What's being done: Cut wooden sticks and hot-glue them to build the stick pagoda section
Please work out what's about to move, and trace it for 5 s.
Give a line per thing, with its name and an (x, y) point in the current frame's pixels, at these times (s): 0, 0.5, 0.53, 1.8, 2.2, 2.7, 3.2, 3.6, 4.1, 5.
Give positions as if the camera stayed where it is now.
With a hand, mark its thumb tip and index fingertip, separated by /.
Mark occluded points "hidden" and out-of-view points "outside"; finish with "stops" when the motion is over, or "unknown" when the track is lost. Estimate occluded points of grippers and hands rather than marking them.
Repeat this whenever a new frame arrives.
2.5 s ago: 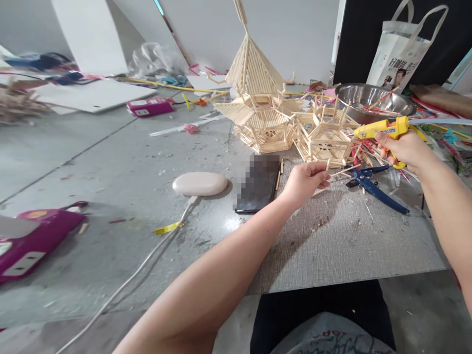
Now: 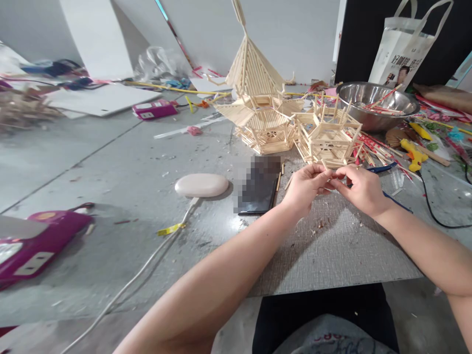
short wooden stick: (330, 171) (334, 173) (334, 173) (353, 135) stops
left hand: (334, 171)/(327, 176) (337, 171)/(328, 176) (337, 171)/(329, 176) (335, 180)/(333, 182) stops
right hand: (332, 182)/(335, 179) (338, 176)/(337, 179) (339, 175)/(338, 178) (347, 138)/(357, 138) (347, 138)/(356, 140) (348, 139)/(356, 138) (346, 138)/(357, 139) (350, 143)/(354, 140) (351, 141)/(353, 140) (349, 139)/(353, 141)

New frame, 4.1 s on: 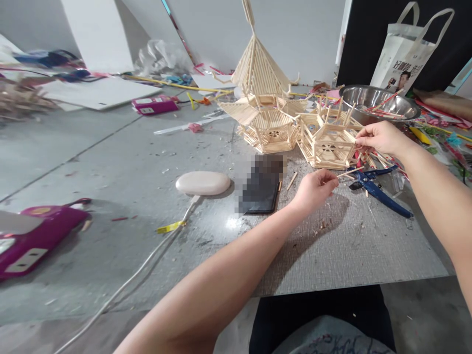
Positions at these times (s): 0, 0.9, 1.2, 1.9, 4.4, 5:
yellow hot glue gun: hidden hidden hidden hidden (413, 154) (420, 148)
left hand: (337, 183)/(336, 185) (337, 184)/(337, 186) (336, 183)/(336, 185) (331, 181)/(331, 184) (339, 189)/(337, 196) (339, 189)/(336, 194)
right hand: (353, 143)/(355, 143) (352, 141)/(356, 143) (350, 142)/(356, 143) (352, 143)/(355, 142) (409, 163)/(418, 164) unknown

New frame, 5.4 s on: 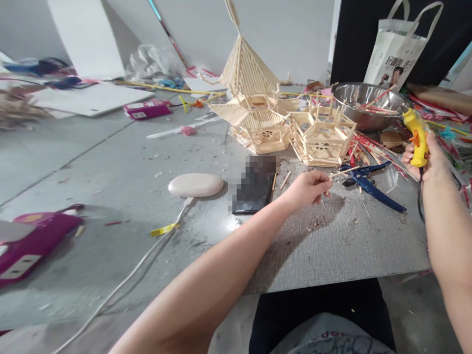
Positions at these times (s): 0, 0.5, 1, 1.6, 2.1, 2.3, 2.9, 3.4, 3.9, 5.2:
yellow hot glue gun: (417, 136) (378, 156) (372, 161) (374, 159) (373, 160) (373, 160) (373, 160) (372, 161) (370, 162) (375, 127)
short wooden stick: (330, 178) (327, 171) (326, 168) stops
left hand: (332, 184)/(329, 190) (330, 174)/(327, 181) (328, 173)/(327, 178) (327, 172)/(328, 177) (327, 172)/(328, 176) (328, 172)/(329, 176) (327, 172)/(328, 175) (327, 171)/(327, 176) (327, 171)/(330, 173) (327, 172)/(331, 173)
right hand: (425, 135)/(414, 143) (386, 150)/(370, 157) (369, 167)/(364, 167) (366, 163)/(367, 172) (364, 166)/(368, 176) (363, 167)/(368, 176) (363, 166)/(369, 176) (362, 167)/(368, 177) (360, 172)/(367, 179) (359, 132)/(367, 137)

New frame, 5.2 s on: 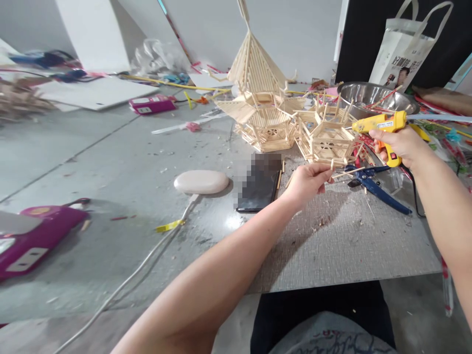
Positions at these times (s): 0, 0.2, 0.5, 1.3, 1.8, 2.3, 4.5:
yellow hot glue gun: (383, 128) (383, 128) (383, 128) (384, 127) (384, 127) (386, 128) (414, 159)
short wooden stick: (332, 167) (332, 167) (332, 167) (331, 167) (332, 166) (331, 166) (341, 180)
left hand: (334, 172)/(337, 173) (334, 172)/(337, 174) (334, 172)/(336, 174) (332, 171)/(335, 172) (332, 172)/(335, 173) (332, 172)/(335, 173) (343, 186)/(344, 190)
right hand: (367, 132)/(374, 138) (367, 132)/(375, 139) (367, 133)/(374, 138) (368, 134)/(376, 138) (367, 134)/(375, 138) (370, 135)/(378, 140) (417, 157)/(425, 163)

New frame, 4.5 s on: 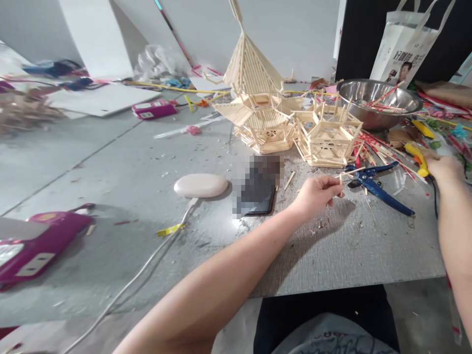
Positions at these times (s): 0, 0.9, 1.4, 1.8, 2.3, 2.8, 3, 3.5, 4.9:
short wooden stick: (341, 181) (333, 175) (358, 132) (354, 133) stops
left hand: (343, 188)/(343, 191) (338, 175)/(336, 181) (340, 197)/(342, 202) (345, 205)/(345, 209) stops
right hand: (420, 155)/(429, 161) (343, 183)/(342, 186) (361, 135)/(365, 141) (357, 135)/(361, 140) (356, 134)/(359, 141) (354, 134)/(357, 140) (353, 135)/(358, 141) (351, 133)/(357, 142) (353, 136)/(354, 140)

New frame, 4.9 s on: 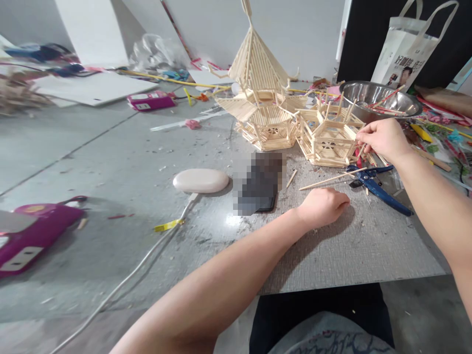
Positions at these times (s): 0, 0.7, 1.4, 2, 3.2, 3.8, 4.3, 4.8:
short wooden stick: (355, 133) (355, 133) (355, 133) (363, 128) (342, 175) (337, 184) stops
left hand: (346, 204)/(345, 208) (347, 204)/(345, 209) (347, 204)/(345, 209) (348, 205)/(345, 209) (336, 194)/(332, 200) (290, 177)/(284, 177) (287, 179)/(283, 177) (284, 175)/(283, 175)
right hand: (355, 136)/(356, 140) (356, 138)/(355, 139) (358, 137)/(357, 142) (370, 132)/(370, 138) (350, 180)/(347, 182) (343, 189)/(343, 191) stops

